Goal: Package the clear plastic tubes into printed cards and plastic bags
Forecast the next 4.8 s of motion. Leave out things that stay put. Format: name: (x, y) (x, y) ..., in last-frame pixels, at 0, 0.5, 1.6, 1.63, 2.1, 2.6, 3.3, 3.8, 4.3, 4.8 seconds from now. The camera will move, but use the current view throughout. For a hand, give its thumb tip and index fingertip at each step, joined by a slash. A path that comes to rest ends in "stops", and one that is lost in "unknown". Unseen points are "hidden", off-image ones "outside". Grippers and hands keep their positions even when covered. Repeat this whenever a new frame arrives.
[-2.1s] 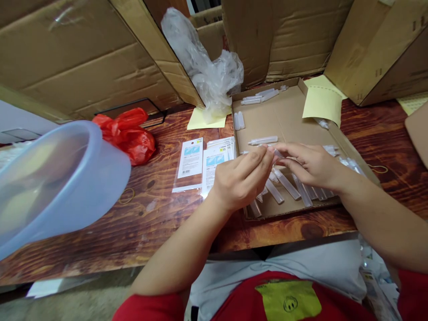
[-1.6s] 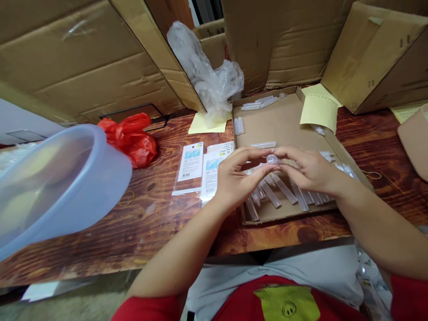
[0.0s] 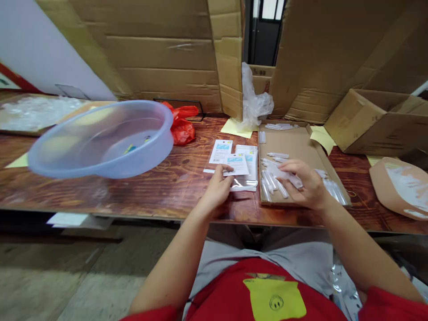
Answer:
clear bag with printed card: (236, 169) (237, 188) (173, 181) (174, 180) stops
clear bag with printed card: hidden (245, 164) (245, 164) (245, 164) (245, 164) (245, 164) (244, 161) (249, 171) (249, 170) (242, 172)
bunch of clear plastic tubes: (286, 175) (245, 193) hidden hidden hidden hidden hidden hidden hidden hidden
bunch of clear plastic tubes: hidden hidden (275, 168) (275, 166) (285, 174) (295, 141) (286, 147) (269, 171) (263, 182) (254, 180)
left hand: (232, 178)/(233, 171) (238, 197)/(233, 181) (190, 188)/(166, 180) (192, 189)/(167, 179) (235, 182)/(240, 172) (240, 178)/(247, 172) (242, 167)/(235, 155) (244, 176)/(240, 164) (244, 177)/(241, 164) (249, 181)/(242, 165)
right hand: (282, 180)/(281, 174) (249, 205)/(244, 203) (276, 173)/(282, 174) (275, 174)/(281, 174) (282, 176)/(281, 173) (289, 144)/(294, 140) (286, 150)/(283, 146) (271, 174)/(264, 167) (267, 182)/(268, 179) (254, 179)/(257, 168)

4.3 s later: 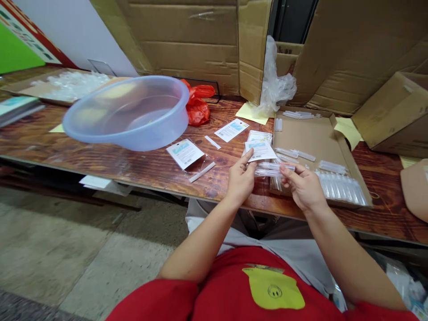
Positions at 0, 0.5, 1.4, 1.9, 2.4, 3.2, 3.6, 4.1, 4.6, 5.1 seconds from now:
clear bag with printed card: (261, 155) (254, 157) (226, 163) (195, 144) (200, 144) stops
bunch of clear plastic tubes: (276, 168) (266, 166) hidden hidden hidden hidden hidden hidden hidden hidden
bunch of clear plastic tubes: hidden hidden hidden hidden hidden (284, 118) (292, 117) (327, 148) (329, 164) (325, 157)
left hand: (256, 162)/(254, 148) (260, 166)/(255, 149) (225, 171)/(219, 139) (196, 153)/(181, 131) (199, 153)/(175, 134) (251, 161)/(254, 149) (246, 166)/(250, 155) (244, 163)/(251, 151) (243, 154)/(245, 145) (246, 155)/(245, 145)
right hand: (281, 168)/(281, 166) (267, 163)/(270, 153) (229, 174)/(227, 155) (234, 146)/(232, 127) (291, 155)/(290, 152) (284, 120)/(285, 118) (292, 121)/(294, 118) (329, 154)/(331, 152) (338, 165)/(332, 163) (325, 161)/(321, 158)

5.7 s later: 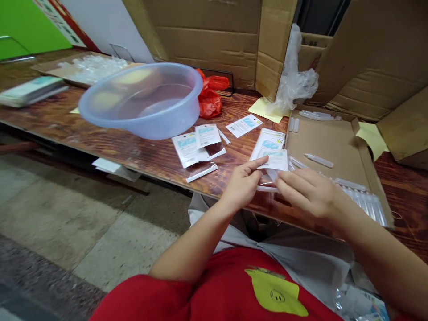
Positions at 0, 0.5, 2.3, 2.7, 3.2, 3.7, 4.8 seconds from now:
clear bag with printed card: (209, 138) (209, 138) (211, 123) (226, 140) stops
clear bag with printed card: (273, 164) (266, 164) (388, 180) (404, 190) stops
bunch of clear plastic tubes: hidden hidden (297, 163) (298, 164) (306, 163) (370, 167) (304, 181)
left hand: (262, 173)/(269, 156) (258, 176)/(264, 156) (215, 120)/(220, 116) (236, 155)/(239, 138) (262, 167)/(265, 160) unknown
right hand: (282, 192)/(274, 187) (273, 188)/(266, 160) (390, 181)/(382, 175) (311, 169)/(307, 163) (308, 165)/(306, 164) (364, 171)/(372, 171) (310, 190)/(309, 182)

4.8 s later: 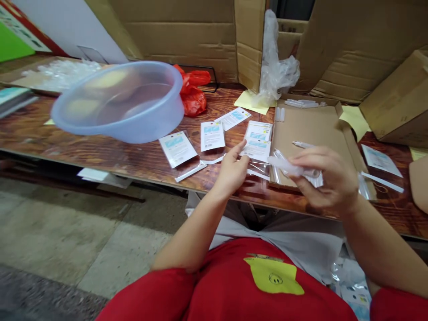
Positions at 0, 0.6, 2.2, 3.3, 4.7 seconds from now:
clear bag with printed card: (257, 150) (252, 149) (386, 157) (398, 154) (398, 154)
clear bag with printed card: hidden hidden (259, 142) (253, 141) (258, 152)
bunch of clear plastic tubes: (292, 167) (256, 160) hidden hidden hidden
bunch of clear plastic tubes: hidden hidden hidden (318, 142) (268, 165)
left hand: (247, 157)/(247, 140) (252, 160)/(246, 139) (252, 156)/(253, 144) (244, 147)/(246, 137) (248, 155)/(248, 140)
right hand: (294, 173)/(290, 164) (264, 171)/(250, 174) (380, 162)/(374, 158) (318, 143)/(317, 143) (276, 169)/(269, 162)

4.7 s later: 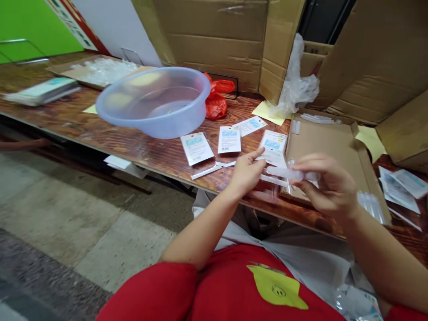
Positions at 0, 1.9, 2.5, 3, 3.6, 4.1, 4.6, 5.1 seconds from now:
clear bag with printed card: (274, 160) (413, 170) (390, 171) stops
clear bag with printed card: hidden (273, 149) (273, 149) (272, 147) (276, 148) (276, 155) (280, 160) (289, 168)
bunch of clear plastic tubes: hidden (327, 183) (321, 184) (334, 185) (304, 167) (280, 163) (284, 165) hidden
left hand: (264, 163)/(264, 148) (267, 163)/(272, 154) (259, 162)/(267, 153) (257, 151)/(264, 146) (271, 154)/(274, 145) (272, 160)/(277, 148) (270, 161)/(276, 149) (286, 168)/(294, 153)
right hand: (295, 179)/(292, 171) outside/(419, 170) (325, 184)/(311, 185) (346, 188)/(329, 187) (308, 178)/(300, 169) (282, 171)/(274, 168) (295, 172)/(286, 142) (285, 162)/(288, 159)

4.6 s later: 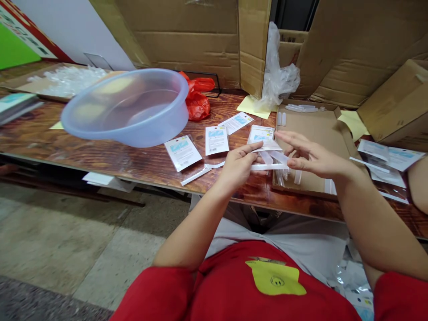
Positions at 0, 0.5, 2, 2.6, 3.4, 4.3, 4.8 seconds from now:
clear bag with printed card: (269, 153) (277, 161) (382, 151) stops
clear bag with printed card: (261, 135) (261, 135) (260, 135) (262, 138) (261, 141) (270, 159) (322, 124)
bunch of clear plastic tubes: hidden hidden (317, 167) (323, 158) (268, 153) (270, 167) hidden
left hand: (259, 156)/(264, 142) (275, 160)/(281, 145) (252, 139)/(253, 128) (254, 145)/(256, 131) (261, 154)/(262, 138) (263, 166)/(267, 143) (273, 150)/(270, 130)
right hand: (284, 163)/(272, 134) (273, 155)/(277, 151) (325, 182)/(320, 188) (321, 163)/(316, 159) (271, 158)/(263, 158) (268, 170)/(263, 147) (322, 133)/(314, 125)

